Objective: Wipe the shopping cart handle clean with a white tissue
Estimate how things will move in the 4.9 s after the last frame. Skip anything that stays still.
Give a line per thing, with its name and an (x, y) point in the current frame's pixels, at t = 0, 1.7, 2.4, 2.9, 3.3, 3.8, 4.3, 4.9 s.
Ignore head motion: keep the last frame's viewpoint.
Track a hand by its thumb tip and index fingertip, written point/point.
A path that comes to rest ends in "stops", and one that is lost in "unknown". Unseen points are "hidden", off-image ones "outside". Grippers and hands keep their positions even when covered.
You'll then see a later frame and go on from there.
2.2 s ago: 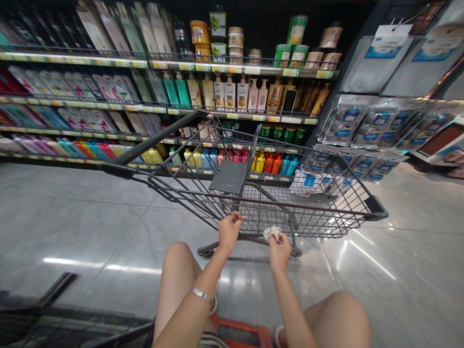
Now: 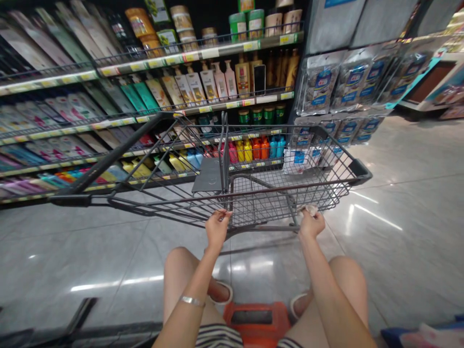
white tissue: (310, 211) hidden (286, 188) (297, 206) (298, 207) (288, 225) (261, 202) (239, 212)

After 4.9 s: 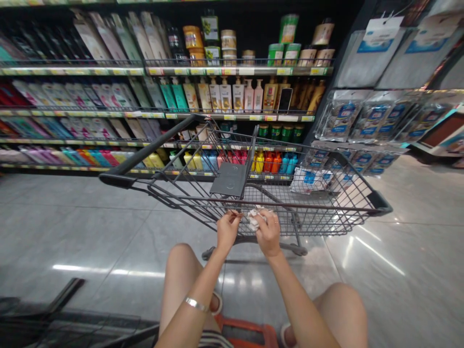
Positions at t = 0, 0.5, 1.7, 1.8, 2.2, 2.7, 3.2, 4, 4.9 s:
white tissue: (254, 218) (240, 216) (246, 225) (251, 226) (257, 235) (259, 223) (269, 240) (271, 234) (269, 227)
right hand: (263, 224)/(252, 216) (248, 220)/(238, 213) (253, 224)/(245, 221) (254, 227)/(248, 225) (263, 236)/(254, 232) (265, 227)/(255, 222) (276, 244)/(267, 236) (272, 232)/(265, 229) (269, 234)/(267, 224)

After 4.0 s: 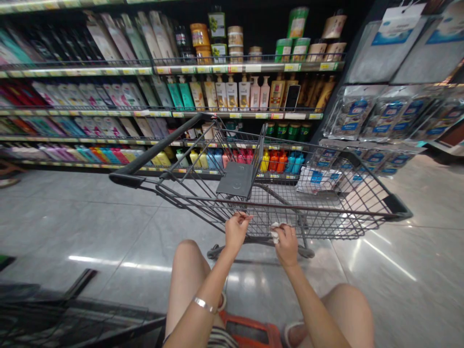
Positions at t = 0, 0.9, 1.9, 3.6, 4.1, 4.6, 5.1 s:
white tissue: (276, 233) (274, 226) (286, 250) (275, 234) (275, 228) (283, 164) (221, 144)
left hand: (251, 216)/(248, 219) (250, 215)/(246, 218) (251, 217)/(247, 220) (251, 221)/(249, 223) (239, 232)/(240, 233) (235, 180)/(238, 180) (227, 187)/(222, 175)
right hand: (277, 231)/(270, 227) (273, 233)/(272, 223) (286, 245)/(290, 245) (274, 230)/(277, 229) (279, 224)/(279, 224) (282, 170)/(283, 167) (227, 149)/(222, 153)

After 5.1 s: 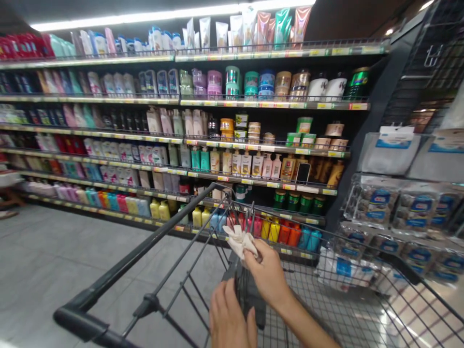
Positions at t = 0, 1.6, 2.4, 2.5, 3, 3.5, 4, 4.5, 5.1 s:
white tissue: (240, 241) (223, 298) (221, 253) (226, 248) (232, 240) (226, 257) (232, 249) (231, 251) (223, 266)
gray plastic child seat flap: (245, 285) (239, 271) (233, 298) stops
left hand: (239, 306)/(233, 279) (214, 258)/(213, 241) (211, 233)/(208, 238) (210, 235)/(208, 239) (212, 238)/(211, 243) (211, 238)/(212, 241) (214, 239)/(214, 245) (225, 230)/(219, 244) (226, 230)/(218, 241)
right hand: (247, 251)/(240, 254) (221, 305)/(212, 304) (222, 266)/(218, 263) (230, 253)/(228, 253) (232, 249)/(229, 233) (223, 279)/(217, 258) (230, 263)/(230, 261) (228, 261)/(224, 256) (227, 268)/(224, 268)

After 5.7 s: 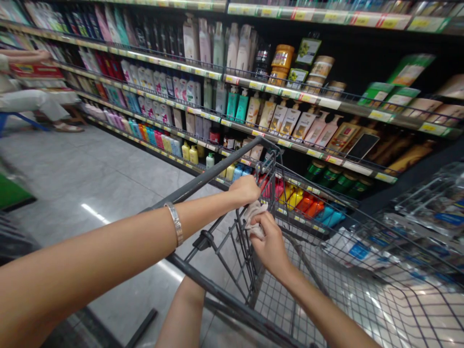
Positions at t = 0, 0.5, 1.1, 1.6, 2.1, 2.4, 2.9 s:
white tissue: (254, 217) (254, 249) (267, 223) (262, 218) (261, 224) (260, 220) (263, 210)
left hand: (265, 185)/(254, 191) (256, 192)/(254, 195) stops
right hand: (256, 237)/(250, 231) (262, 272)/(253, 267) (266, 237)/(264, 234) (261, 229)/(258, 230) (266, 234)/(259, 232) (263, 229)/(261, 219) (261, 223)/(261, 221)

